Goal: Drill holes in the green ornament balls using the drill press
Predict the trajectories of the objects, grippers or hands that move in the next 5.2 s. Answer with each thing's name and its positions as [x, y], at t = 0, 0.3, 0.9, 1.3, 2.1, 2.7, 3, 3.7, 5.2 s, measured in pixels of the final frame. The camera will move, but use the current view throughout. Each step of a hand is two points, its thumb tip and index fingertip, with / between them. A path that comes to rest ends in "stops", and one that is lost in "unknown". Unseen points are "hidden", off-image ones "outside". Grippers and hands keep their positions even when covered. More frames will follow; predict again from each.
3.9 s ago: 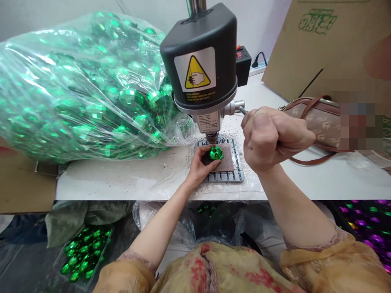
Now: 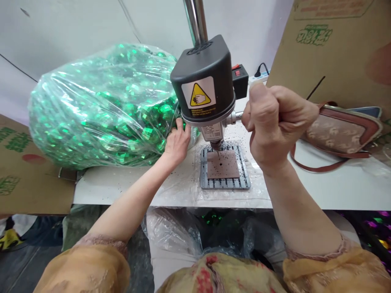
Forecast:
green faceted ornament ball: hidden [188, 132] [201, 161] [204, 163] [216, 158] [220, 160] [220, 160] [220, 161] hidden
left hand: [186, 135]/[188, 130] [192, 138]/[188, 127] [194, 155]/[201, 157] [203, 159]/[203, 153] [223, 163]/[214, 151] [229, 166]/[218, 151] [229, 166]/[218, 152] [228, 167]/[220, 152] [191, 146]/[198, 145]
right hand: [252, 87]/[254, 128] [253, 86]/[254, 129] [253, 88]/[256, 130] [251, 90]/[257, 131] [254, 89]/[256, 132] [251, 89]/[256, 132] [253, 103]/[259, 137] [249, 127]/[267, 149] [254, 75]/[253, 124]

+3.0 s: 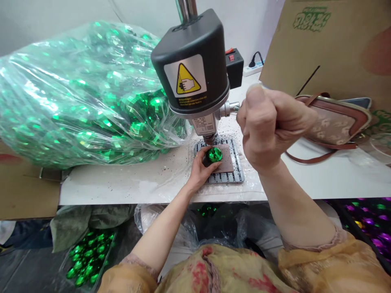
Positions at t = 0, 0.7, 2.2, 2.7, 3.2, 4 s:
drill press lever with red knob: [241, 107] [238, 114] [238, 106] [239, 105] [240, 105] [239, 90]
clear plastic bag of green ornaments: [87, 98] [87, 98] [87, 98] [71, 97] stops
left hand: [223, 161]/[212, 146] [222, 161]/[214, 146] [183, 141]/[191, 139] [186, 128]/[184, 121] unknown
right hand: [251, 88]/[256, 129] [245, 117]/[263, 143] [253, 50]/[249, 115] [254, 50]/[252, 115] [254, 55]/[247, 116] outside/[245, 61]

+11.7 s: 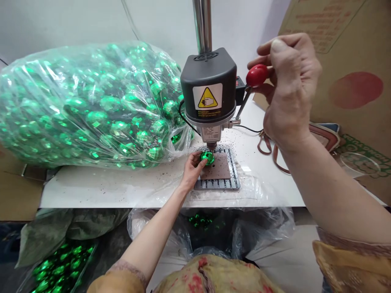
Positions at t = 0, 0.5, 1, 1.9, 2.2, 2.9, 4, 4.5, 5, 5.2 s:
drill press lever with red knob: [246, 96] [246, 98] [246, 97] [238, 126] [238, 127] [239, 130] [239, 123] [241, 123] stops
left hand: [207, 158]/[202, 152] [214, 162]/[209, 152] [219, 167]/[212, 156] [219, 167]/[212, 156] [219, 167]/[212, 156] [219, 167]/[212, 156] [196, 170]/[201, 165] [188, 143]/[186, 140] [186, 143]/[186, 139] [178, 146]/[185, 141]
right hand: [246, 64]/[251, 45] [259, 43]/[248, 57] [258, 27]/[238, 64] [254, 115]/[253, 149] [254, 124]/[257, 155] [250, 143]/[254, 159] [258, 84]/[251, 125] [257, 89]/[254, 128] stops

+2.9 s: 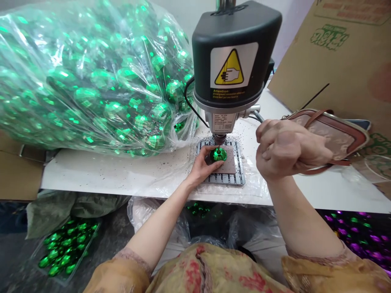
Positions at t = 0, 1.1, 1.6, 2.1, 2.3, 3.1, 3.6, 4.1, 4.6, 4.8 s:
green faceted ornament ball: hidden hidden hidden hidden hidden [198, 147] [205, 150] [212, 150] [218, 154] [218, 154]
drill press lever with red knob: [260, 120] [265, 110] [269, 111] [271, 111] [271, 109] stops
left hand: [225, 161]/[217, 148] [199, 163]/[205, 157] [192, 132]/[190, 128] [189, 132]/[189, 127] [181, 135]/[188, 129] [205, 149]/[198, 139] [202, 143]/[202, 140] [215, 151]/[207, 143] [224, 162]/[217, 146] [225, 162]/[218, 146]
right hand: [277, 138]/[273, 157] [315, 46]/[284, 114] [314, 53]/[289, 118] [319, 49]/[283, 117] [317, 49]/[285, 116] [317, 52]/[286, 116] [320, 51]/[286, 118] [319, 52]/[288, 118] stops

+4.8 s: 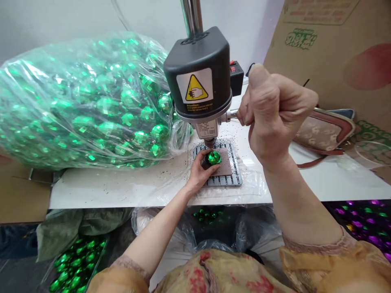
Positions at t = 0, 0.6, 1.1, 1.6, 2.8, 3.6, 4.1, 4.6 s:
clear plastic bag of green ornaments: [90, 103] [90, 103] [90, 103] [90, 103] [82, 104] [81, 103] [82, 103] hidden
left hand: [221, 164]/[212, 150] [221, 164]/[212, 151] [221, 164]/[212, 151] [221, 164]/[212, 151] [187, 135]/[185, 128] [193, 133]/[194, 121] [183, 137]/[183, 126] unknown
right hand: [254, 74]/[255, 122] [252, 112]/[256, 146] [248, 130]/[256, 153] [249, 113]/[252, 145] [261, 59]/[252, 115] [261, 61]/[250, 117] stops

